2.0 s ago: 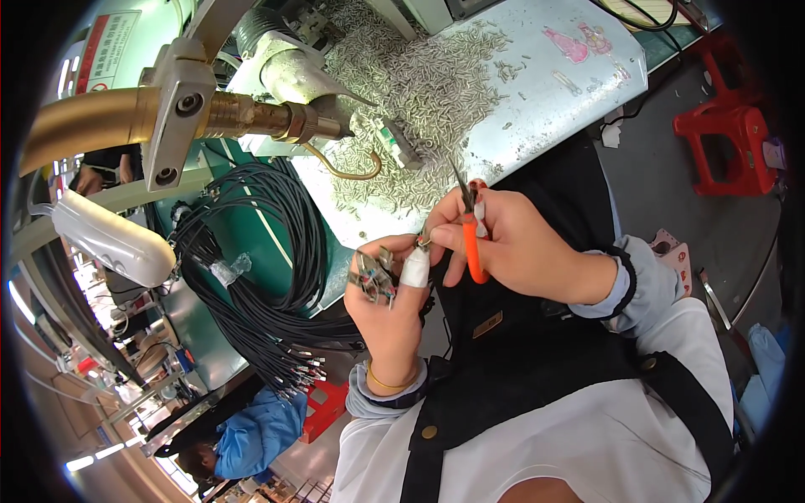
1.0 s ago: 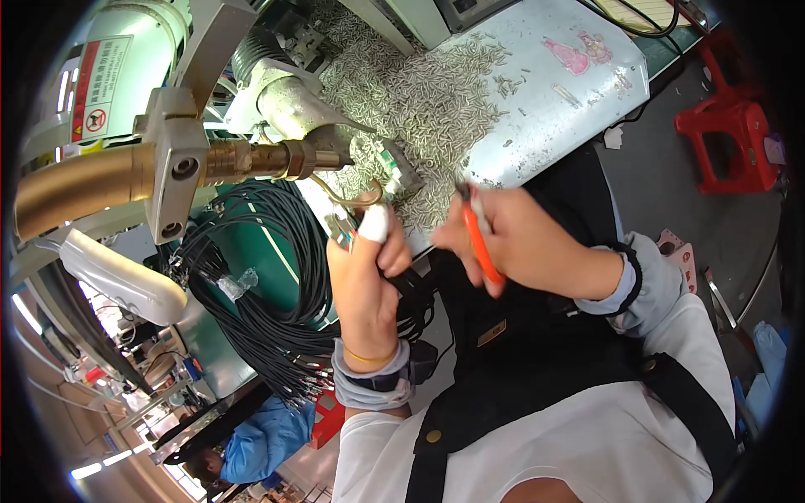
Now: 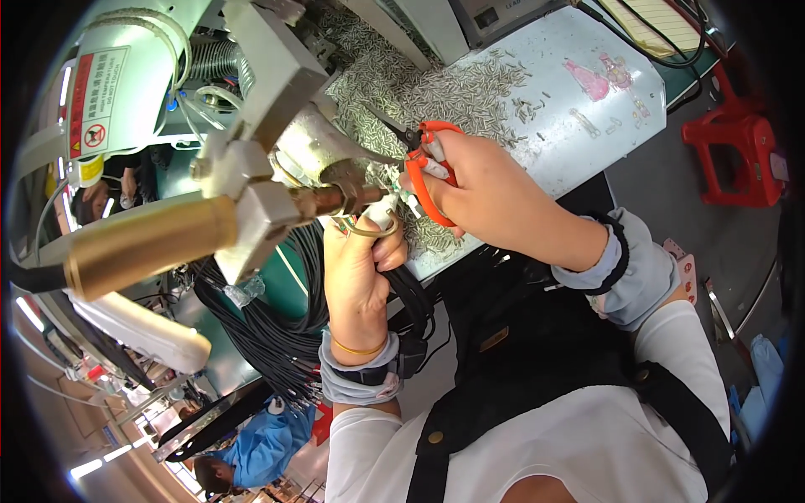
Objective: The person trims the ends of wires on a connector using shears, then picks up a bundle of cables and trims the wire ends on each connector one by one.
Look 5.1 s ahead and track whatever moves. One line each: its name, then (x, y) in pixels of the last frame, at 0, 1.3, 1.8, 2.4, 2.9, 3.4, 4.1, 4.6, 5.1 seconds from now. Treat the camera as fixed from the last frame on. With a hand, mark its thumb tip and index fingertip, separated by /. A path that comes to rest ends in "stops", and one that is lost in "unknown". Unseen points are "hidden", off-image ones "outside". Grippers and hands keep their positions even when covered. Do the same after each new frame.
orange-handled shears: (420, 153) (468, 276) (461, 273) (489, 319) (485, 320) (501, 289) (484, 267) (419, 153) (416, 158)
bundle of black cables with connectors: (352, 224) (411, 315) (386, 309) (386, 303) (401, 340) (377, 327) (361, 262) (349, 221) (352, 228)
left hand: (373, 205)/(381, 197) (452, 310)/(446, 293) (426, 300)/(416, 292) (431, 301)/(430, 292) (437, 304)/(419, 297) (426, 307)/(413, 299) (400, 252)/(402, 245) (379, 205)/(383, 195) (379, 210)/(380, 198)
right hand: (422, 179)/(430, 175) (458, 269)/(472, 265) (431, 294)/(444, 292) (465, 290)/(446, 280) (456, 289)/(450, 283) (460, 303)/(475, 285) (460, 284)/(484, 286) (418, 176)/(435, 176) (415, 180)/(440, 176)

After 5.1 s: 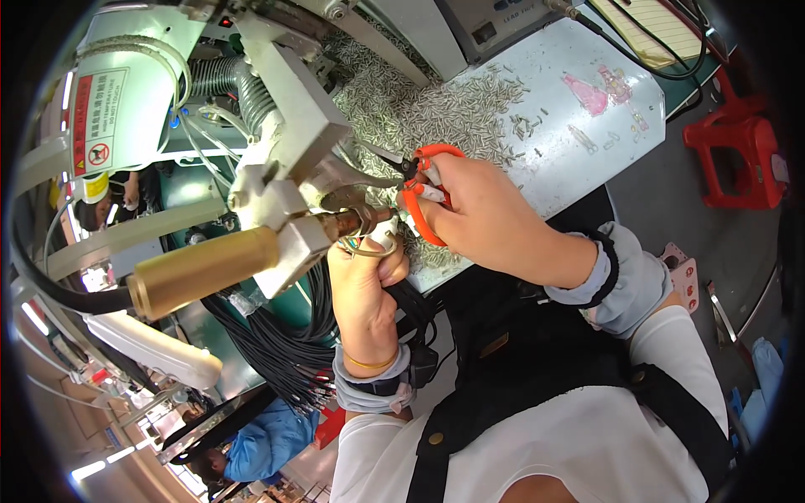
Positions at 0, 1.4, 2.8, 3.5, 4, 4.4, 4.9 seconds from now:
orange-handled shears: (416, 176) (463, 284) (480, 300) (479, 289) (485, 284) (419, 161) (419, 171)
bundle of black cables with connectors: (355, 244) (381, 309) (404, 336) (378, 322) (369, 275) (350, 235) (352, 245)
left hand: (380, 227)/(381, 214) (426, 311)/(412, 300) (441, 304)/(414, 292) (428, 303)/(413, 291) (406, 264)/(402, 252) (379, 218)/(382, 208) (378, 228)/(384, 214)
right hand: (415, 197)/(440, 193) (430, 304)/(435, 287) (456, 298)/(454, 285) (468, 312)/(494, 286) (458, 305)/(486, 314) (412, 189)/(433, 197) (417, 196)/(421, 198)

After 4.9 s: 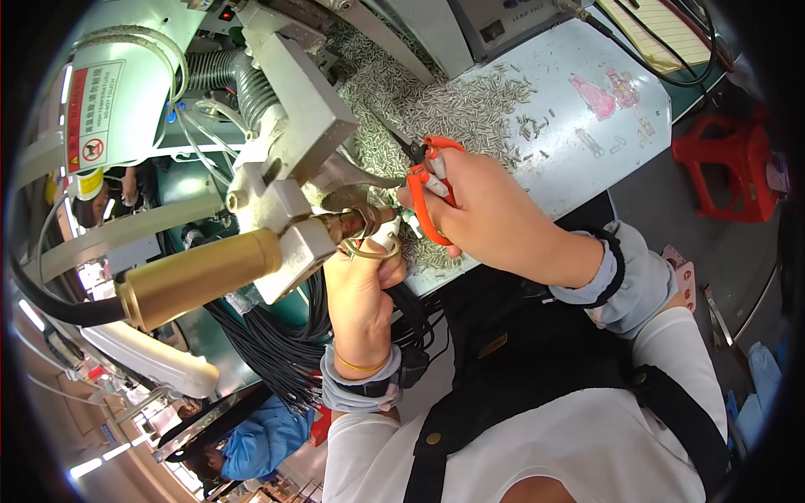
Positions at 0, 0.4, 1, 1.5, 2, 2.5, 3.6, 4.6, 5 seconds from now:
orange-handled shears: (423, 171) (452, 204) (504, 290) (501, 290) (465, 302) (477, 275) (446, 303) (505, 300) (493, 324)
bundle of black cables with connectors: (352, 245) (355, 259) (403, 321) (421, 324) (418, 337) (420, 347) (391, 320) (400, 313) (409, 320)
left hand: (380, 228)/(385, 214) (391, 260)/(390, 241) (438, 312)/(430, 277) (452, 322)/(459, 298) (454, 332)/(448, 309) (445, 318)/(437, 316) (419, 306)/(416, 295) (440, 302)/(435, 287) (450, 302)/(440, 292)
right hand: (420, 197)/(424, 198) (427, 223)/(432, 222) (476, 270)/(470, 259) (469, 316)/(450, 311) (466, 317)/(460, 294) (464, 309)/(479, 315) (445, 317)/(443, 307) (467, 290)/(461, 282) (471, 289)/(465, 290)

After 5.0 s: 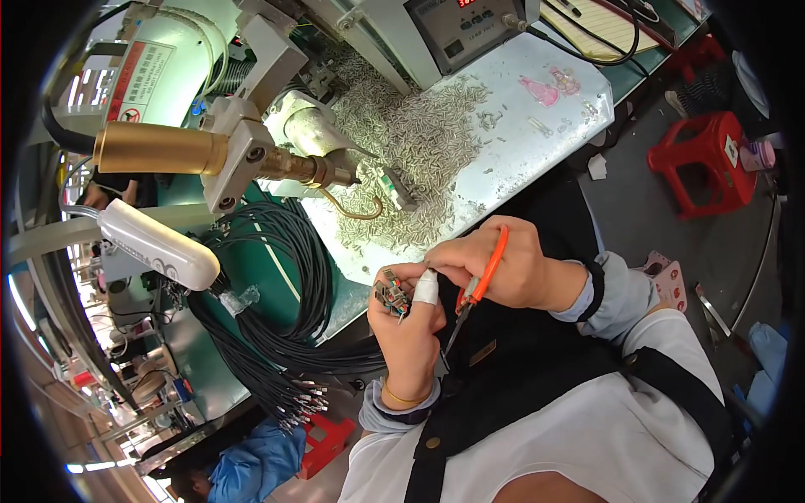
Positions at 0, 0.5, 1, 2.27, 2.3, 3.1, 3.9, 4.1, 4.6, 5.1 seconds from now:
orange-handled shears: (472, 292) (453, 298) (448, 284) (449, 284) (449, 284) (402, 163) (408, 169) (435, 185) (451, 230) (443, 265)
bundle of black cables with connectors: (392, 296) (385, 306) (388, 307) (373, 318) (372, 317) (343, 220) (343, 224) (352, 255) (381, 296) (371, 290)
left hand: (431, 277)/(421, 268) (424, 284)/(410, 282) (415, 282)/(399, 281) (403, 289)/(396, 285) (403, 287)/(396, 284) (370, 204)/(370, 200) (374, 218)/(376, 210) (389, 243)/(391, 224) (420, 287)/(413, 264) (409, 287)/(398, 277)
right hand: (448, 263)/(441, 257) (439, 272)/(436, 262) (436, 278)/(438, 266) (433, 306)/(469, 289) (434, 304)/(468, 288) (403, 182)/(417, 187) (402, 186)/(415, 189) (415, 205)/(424, 209) (434, 238)/(444, 242) (431, 279)/(434, 269)

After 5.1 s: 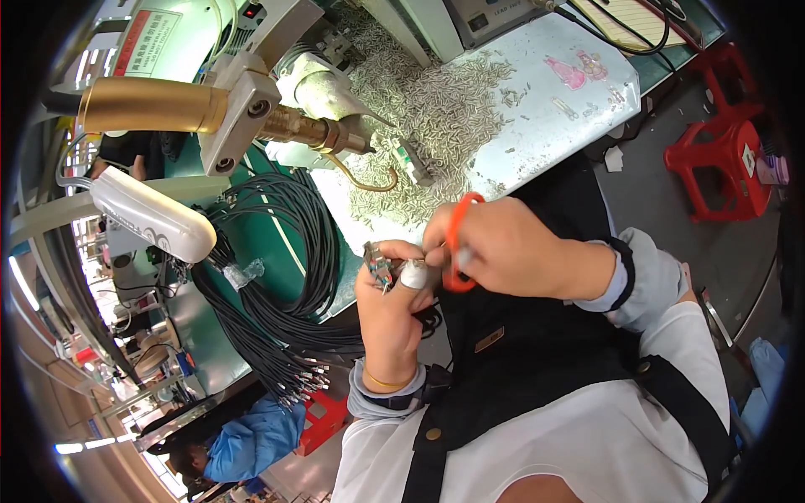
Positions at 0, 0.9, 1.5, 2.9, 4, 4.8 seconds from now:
orange-handled shears: (457, 245) (493, 279) (461, 254) (423, 149) (494, 241) (473, 228)
bundle of black cables with connectors: (380, 268) (377, 280) (366, 281) (342, 202) (414, 289) (397, 281)
left hand: (420, 267)/(408, 255) (425, 268)/(416, 255) (412, 255)/(405, 245) (386, 194)/(387, 182) (451, 278)/(442, 256) (428, 266)/(423, 253)
right hand: (443, 259)/(447, 249) (452, 254)/(446, 243) (453, 272)/(492, 264) (416, 166)/(428, 167) (452, 231)/(468, 226) (441, 250)/(457, 271)

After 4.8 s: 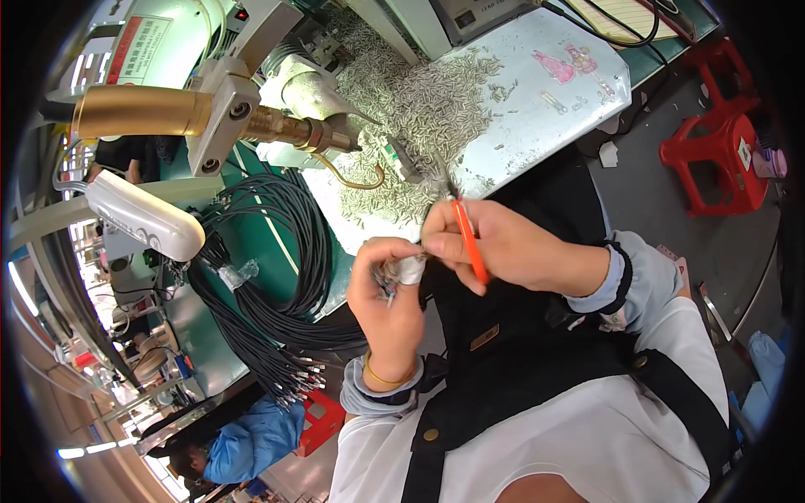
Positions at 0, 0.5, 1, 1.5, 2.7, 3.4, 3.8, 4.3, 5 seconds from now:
orange-handled shears: (462, 224) (492, 281) (467, 255) (482, 240) (400, 133) (412, 140) (441, 225) (442, 225) (456, 245)
bundle of black cables with connectors: (387, 278) (381, 271) (402, 304) (376, 305) (342, 193) (341, 202) (395, 265) (368, 265) (390, 288)
left hand: (418, 263)/(413, 249) (417, 272)/(415, 258) (431, 271)/(412, 262) (411, 272)/(392, 264) (369, 181)/(371, 173) (372, 195)/(377, 183) (419, 253)/(420, 232) (410, 257)/(397, 246) (417, 259)/(404, 251)
right hand: (430, 246)/(447, 267) (460, 254)/(432, 243) (451, 248)/(442, 240) (435, 264)/(445, 255) (405, 153)/(415, 158) (406, 158)/(415, 162) (423, 210)/(432, 205) (422, 252)/(432, 253) (436, 250)/(429, 234)

